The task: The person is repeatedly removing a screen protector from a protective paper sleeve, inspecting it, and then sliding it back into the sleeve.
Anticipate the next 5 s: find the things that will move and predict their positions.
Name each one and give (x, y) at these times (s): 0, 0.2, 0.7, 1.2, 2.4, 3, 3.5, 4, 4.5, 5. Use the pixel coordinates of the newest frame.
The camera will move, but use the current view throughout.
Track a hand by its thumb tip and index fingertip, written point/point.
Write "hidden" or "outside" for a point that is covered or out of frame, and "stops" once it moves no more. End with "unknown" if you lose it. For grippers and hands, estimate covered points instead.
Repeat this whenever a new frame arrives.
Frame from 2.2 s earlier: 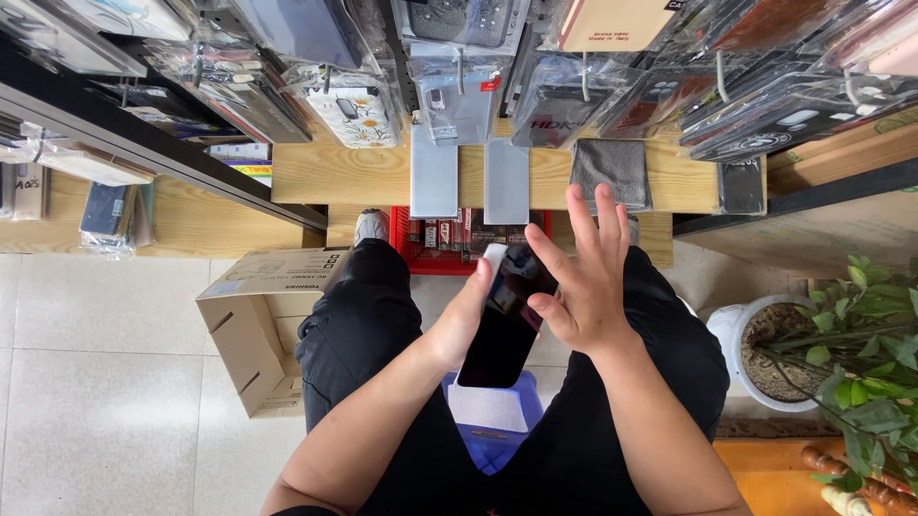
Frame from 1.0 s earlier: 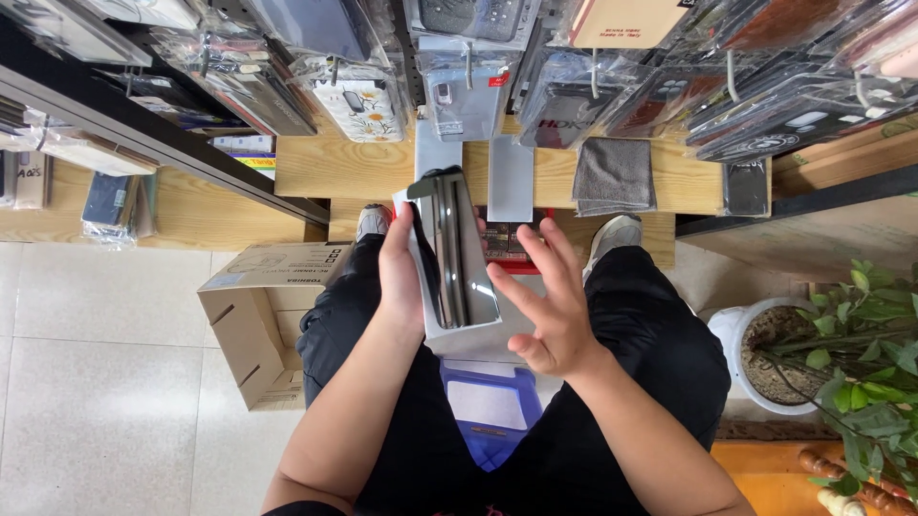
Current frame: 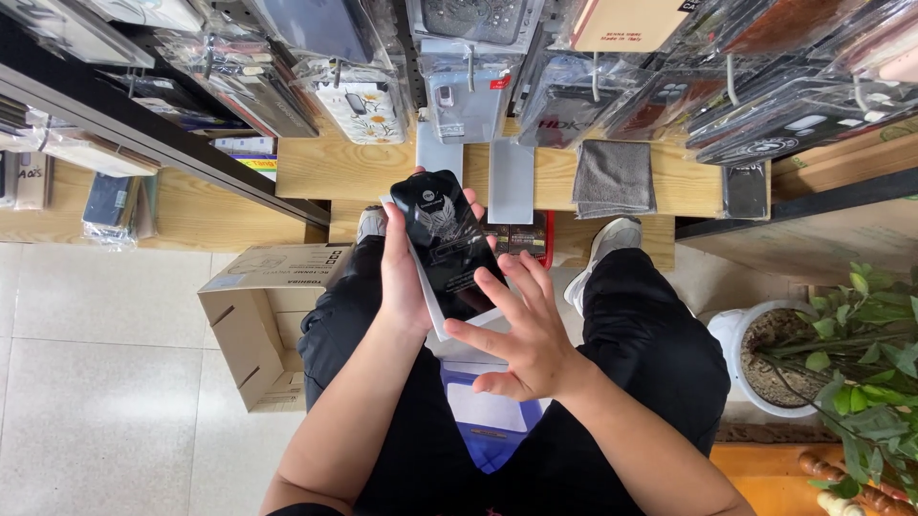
black screen protector with eagle print: (449, 247) (448, 248) (431, 245) (454, 250) (523, 300) (554, 279) (572, 286) stops
white paper sleeve: (429, 294) (431, 297) (454, 315) (447, 309) (510, 273) (483, 264) (478, 272) stops
left hand: (388, 194)/(453, 172) (387, 198)/(419, 166) (370, 202)/(414, 173) (393, 202)/(425, 178) (548, 320)/(536, 238) (498, 259)/(486, 198) (479, 241)/(488, 197) (485, 242)/(492, 205) stops
right hand: (472, 394)/(443, 328) (479, 393)/(450, 328) (515, 363)/(492, 293) (497, 385)/(473, 321) (557, 284)/(552, 221) (597, 249)/(562, 225) (643, 251)/(558, 216) (642, 252)/(538, 237) (633, 244)/(540, 234) (633, 255)/(562, 211)

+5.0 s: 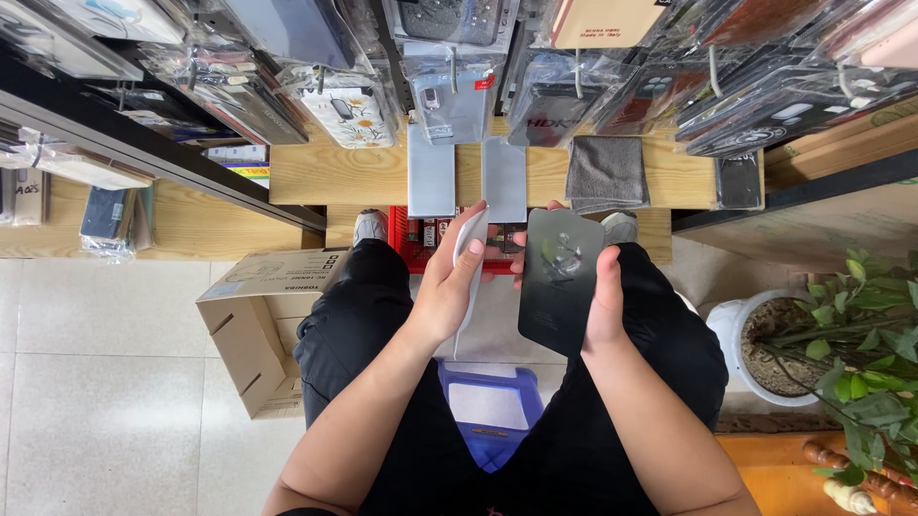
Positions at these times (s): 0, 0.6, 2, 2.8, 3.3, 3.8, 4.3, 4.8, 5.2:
black screen protector with eagle print: (559, 282) (564, 284) (583, 264) (609, 234) (590, 233) (511, 246) hidden hidden hidden
white paper sleeve: (470, 272) (472, 272) (490, 250) (494, 252) (489, 260) (503, 275) (506, 298) (461, 285) (483, 278)
left hand: (475, 238)/(483, 203) (471, 237)/(489, 208) (489, 243)/(489, 246) (489, 260)/(500, 249) (503, 265)/(512, 256) (511, 266)/(514, 267) (518, 259)/(520, 269) (404, 207)/(432, 219) (457, 230)/(461, 250)
right hand: (618, 248)/(548, 207) (627, 245)/(558, 204) (641, 252)/(611, 187) (692, 222)/(680, 178) (637, 232)/(659, 192) (518, 271)/(520, 237) (524, 269)/(532, 231) (463, 342)/(480, 367) (471, 347)/(479, 351)

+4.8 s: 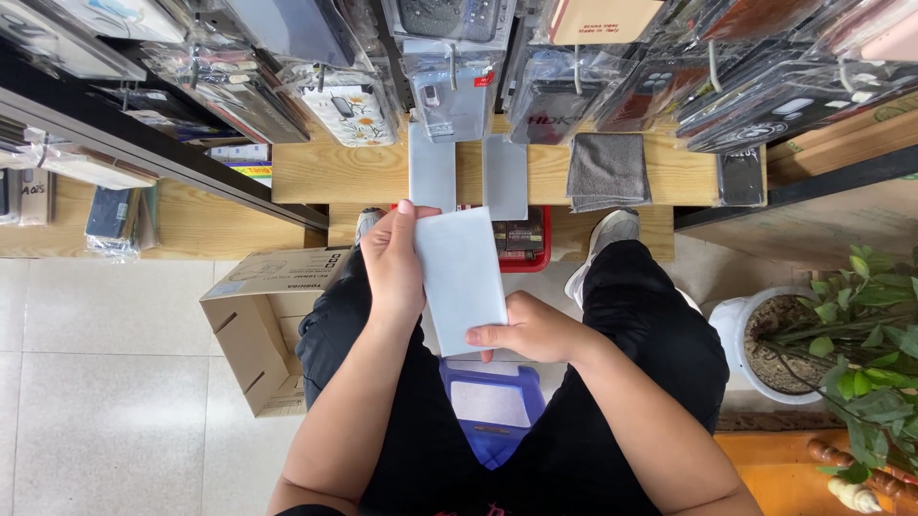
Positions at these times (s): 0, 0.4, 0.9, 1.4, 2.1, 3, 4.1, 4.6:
white paper sleeve: (460, 281) (483, 274) (507, 304) (477, 291) (480, 215) (434, 169) (441, 157) (440, 157)
left hand: (403, 204)/(432, 216) (456, 226)/(461, 246) (508, 258)/(495, 282) (448, 216)/(464, 245) (462, 217)/(464, 209) (409, 177)/(405, 173) (456, 190)/(423, 161) (460, 193)/(421, 160)
right hand: (462, 337)/(480, 363) (470, 342)/(478, 347) (541, 239)/(547, 278) (502, 263)/(501, 300) (498, 264)/(498, 286) (485, 293)/(484, 283) stops

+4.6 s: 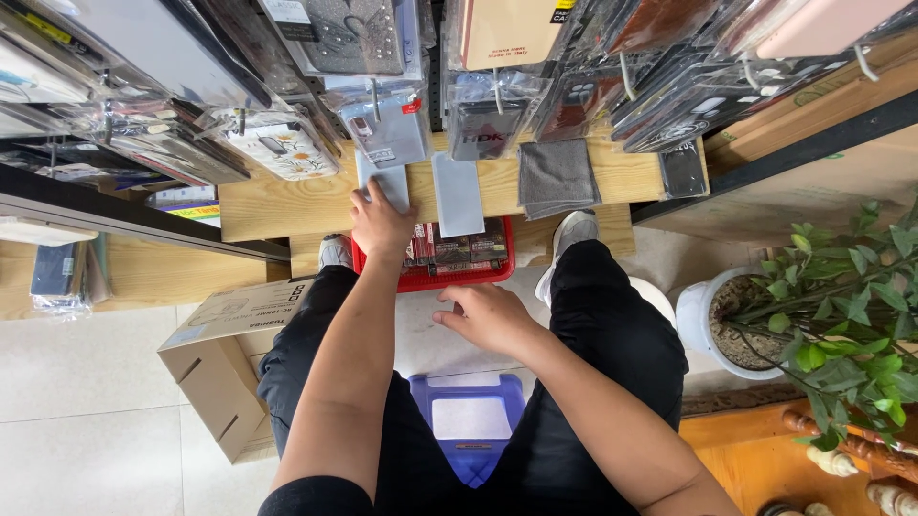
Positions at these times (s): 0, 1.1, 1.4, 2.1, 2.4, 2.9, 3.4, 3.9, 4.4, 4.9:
white paper sleeve: (383, 181) (362, 192) stops
white paper sleeve: (459, 193) (496, 205) (478, 205) (421, 235) (426, 236) (416, 253) (427, 273) (429, 282) (417, 289) (462, 324)
black screen protector with eagle print: hidden hidden hidden hidden hidden hidden (422, 191) (420, 193) (403, 197) (468, 229)
left hand: (414, 211)/(371, 182) (491, 249)/(490, 247) (469, 259)/(469, 254) (399, 214)/(374, 193) (405, 206)/(418, 188) (372, 203)/(449, 176) (388, 225)/(478, 232) (386, 233)/(481, 230) (380, 229)/(463, 229) (423, 263)/(514, 275)
right hand: (441, 315)/(442, 299) (508, 211)/(527, 202) (479, 223)/(477, 227) (416, 257)/(425, 267) (435, 266)/(431, 294) (413, 286)/(418, 314) (415, 309)/(417, 311) (422, 324)/(421, 321) (474, 272)/(460, 257) (518, 221)/(437, 187)

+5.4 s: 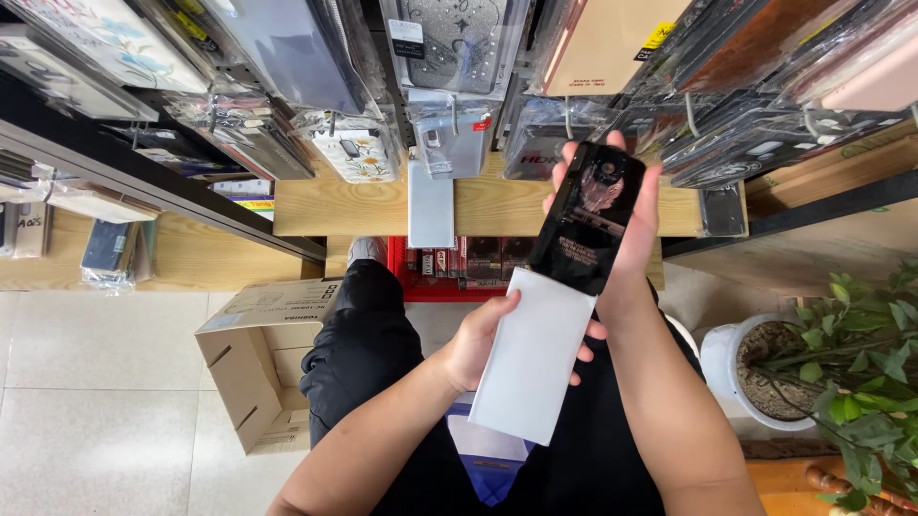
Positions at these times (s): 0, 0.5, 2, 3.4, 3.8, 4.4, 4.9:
white paper sleeve: (532, 355) (503, 385) (456, 333) (459, 258) (428, 324) (420, 239) (475, 266)
black screen protector with eagle print: (587, 218) (513, 290) (492, 311) (498, 321) (464, 297) (465, 296) (508, 336)
left hand: (516, 286)/(595, 309) (482, 258)/(544, 264) (461, 244)/(504, 241) (461, 239)/(525, 240) (414, 234)/(474, 209) (419, 238)/(476, 221) (477, 264)/(531, 256)
right hand: (653, 167)/(608, 134) (567, 215)/(530, 189) (517, 300)/(493, 238) (511, 346)/(485, 269) (484, 443)/(433, 372) (492, 436)/(438, 385) (540, 338)/(498, 272)

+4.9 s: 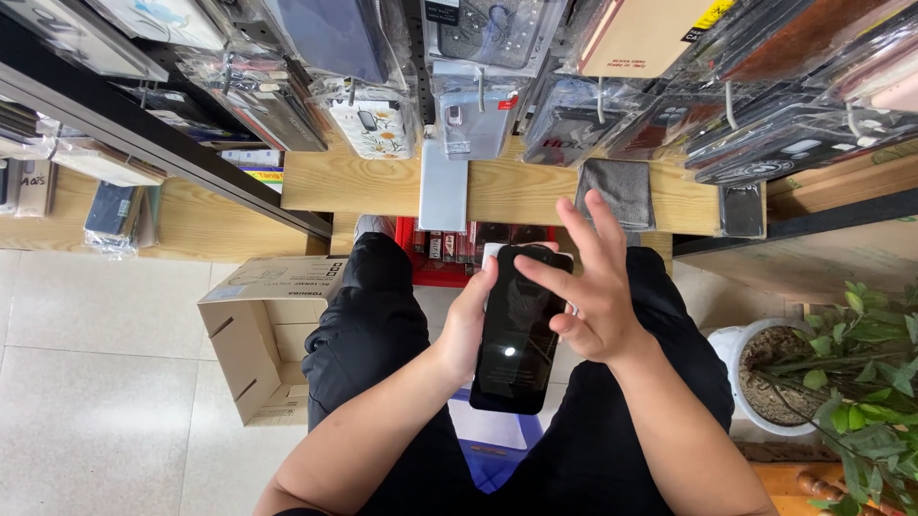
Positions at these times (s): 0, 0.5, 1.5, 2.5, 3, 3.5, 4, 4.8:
white paper sleeve: (491, 254) (460, 230) (501, 260) (471, 310) (461, 332) (443, 334) (441, 305) (465, 330)
black screen protector with eagle print: (521, 328) (498, 304) (518, 327) (513, 304) (495, 288) (441, 249) (455, 254) (442, 254)
left hand: (494, 252)/(549, 248) (462, 226)/(523, 219) (501, 253)/(560, 255) (478, 236)/(533, 235) (448, 214)/(498, 215) (385, 200)/(425, 164) (388, 207)/(416, 169) (370, 207)/(414, 172)
right hand: (558, 333)/(516, 261) (511, 387)/(481, 310) (537, 339)/(500, 266) (544, 294)/(547, 216) (542, 318)/(525, 233) (533, 372)/(493, 289) (493, 412)/(460, 338) (528, 383)/(504, 309)

